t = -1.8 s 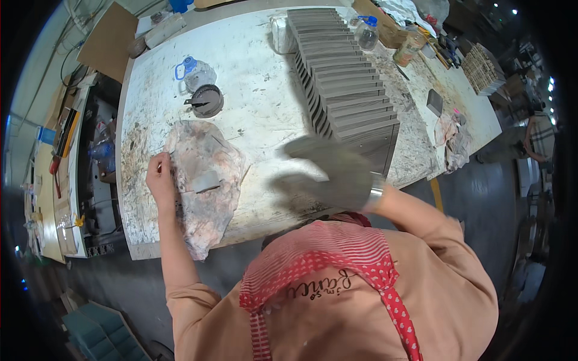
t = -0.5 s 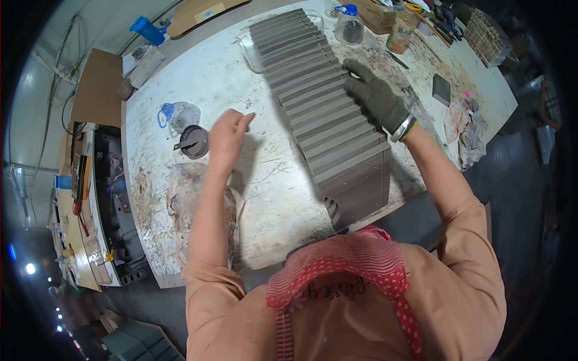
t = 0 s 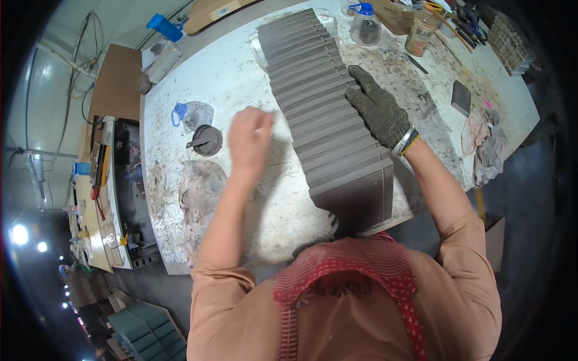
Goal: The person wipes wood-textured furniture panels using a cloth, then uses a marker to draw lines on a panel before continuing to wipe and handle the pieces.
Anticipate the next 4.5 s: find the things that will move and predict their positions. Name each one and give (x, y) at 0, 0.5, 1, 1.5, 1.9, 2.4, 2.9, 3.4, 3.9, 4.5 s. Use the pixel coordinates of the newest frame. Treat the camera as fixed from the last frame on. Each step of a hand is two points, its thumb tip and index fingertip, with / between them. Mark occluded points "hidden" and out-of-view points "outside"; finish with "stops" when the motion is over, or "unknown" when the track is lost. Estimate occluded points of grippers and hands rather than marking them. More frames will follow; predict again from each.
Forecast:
stack of gray wood-textured panels: (323, 122) (323, 122) (323, 122) (320, 104) (326, 109) (326, 100) stops
small gray applicator pad: (214, 218) (214, 218) (214, 218) (214, 218) (214, 218) (214, 218) (214, 218) (211, 204) (221, 148) (216, 148)
left hand: (280, 116)/(275, 122) (267, 97)/(268, 102) (235, 60)/(242, 63) (279, 58)/(274, 55) (269, 60)/(291, 66) (209, 138)/(220, 131) (184, 200)/(185, 198) (172, 161)/(176, 160) (198, 135)/(194, 135) (196, 148)/(201, 150)
right hand: (349, 91)/(354, 66) (347, 95)/(350, 68) (346, 84)/(353, 62) (317, 41)/(323, 32) (321, 39)/(327, 34) (362, 79)/(358, 51) (249, 234)/(242, 216) (225, 210)/(220, 197) (223, 138)/(220, 149) (218, 135)/(216, 148)

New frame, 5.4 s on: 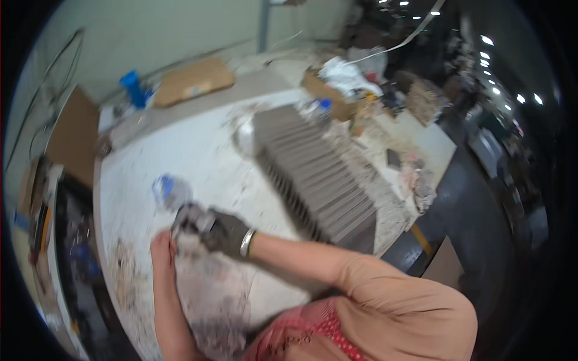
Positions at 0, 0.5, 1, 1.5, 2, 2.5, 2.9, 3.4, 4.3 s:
small gray applicator pad: (202, 220) (213, 216) (205, 213) (205, 215) (203, 218) (188, 214) (193, 212) (201, 217) (205, 223)
thin metal blade: hidden hidden (184, 217) (182, 221) (185, 218) (176, 226) (176, 226) (178, 218) (178, 219)
left hand: (166, 229)/(169, 235) (188, 220)/(186, 220) (174, 218)/(178, 222) (175, 225)/(180, 227) (177, 224)/(182, 227) (171, 228)/(177, 230) (170, 228)/(176, 231) (174, 224)/(179, 226) (174, 224)/(180, 226)
right hand: (210, 204)/(198, 213) (225, 200)/(212, 213) (216, 197)/(205, 210) (217, 199)/(203, 212) (214, 202)/(202, 217) (197, 215)/(198, 198) (201, 215)/(199, 201) (208, 202)/(198, 213) (209, 209)/(202, 221)

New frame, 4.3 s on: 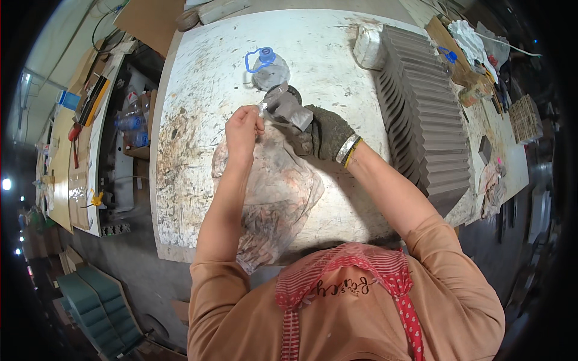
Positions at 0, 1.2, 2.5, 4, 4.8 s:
small gray applicator pad: (297, 114) (300, 119) (447, 177) (459, 135) (461, 122)
thin metal blade: (272, 98) (268, 112) (276, 114) stops
left hand: (256, 107)/(262, 111) (256, 112)/(258, 117) (419, 200)/(404, 165) (420, 202)/(405, 167) (419, 205)/(399, 168)
right hand: (303, 103)/(291, 112) (313, 104)/(295, 116) (449, 195)/(461, 166) (457, 145)/(460, 132) (456, 126)/(460, 120)

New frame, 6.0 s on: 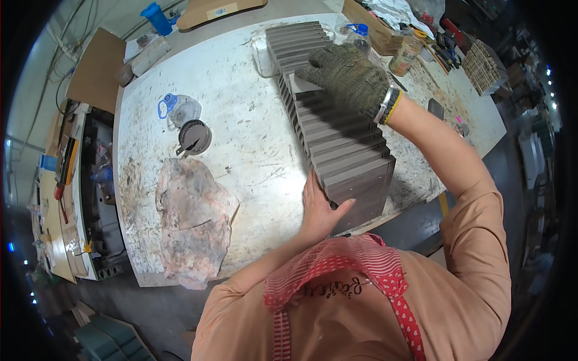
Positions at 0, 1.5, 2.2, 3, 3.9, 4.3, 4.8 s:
small gray applicator pad: (305, 82) (327, 75) (295, 91) (301, 72) (287, 64) (320, 57) (319, 44)
left hand: (350, 202)/(315, 167) (349, 206)/(315, 169) (346, 206)/(307, 174) (275, 170)/(264, 153) (264, 113)/(254, 102) stops
right hand: (318, 86)/(300, 72) (333, 86)/(330, 68) (313, 94)/(312, 75) (316, 75)/(316, 65) (307, 71)/(300, 58) (334, 57)/(335, 50) (320, 51)/(314, 39)

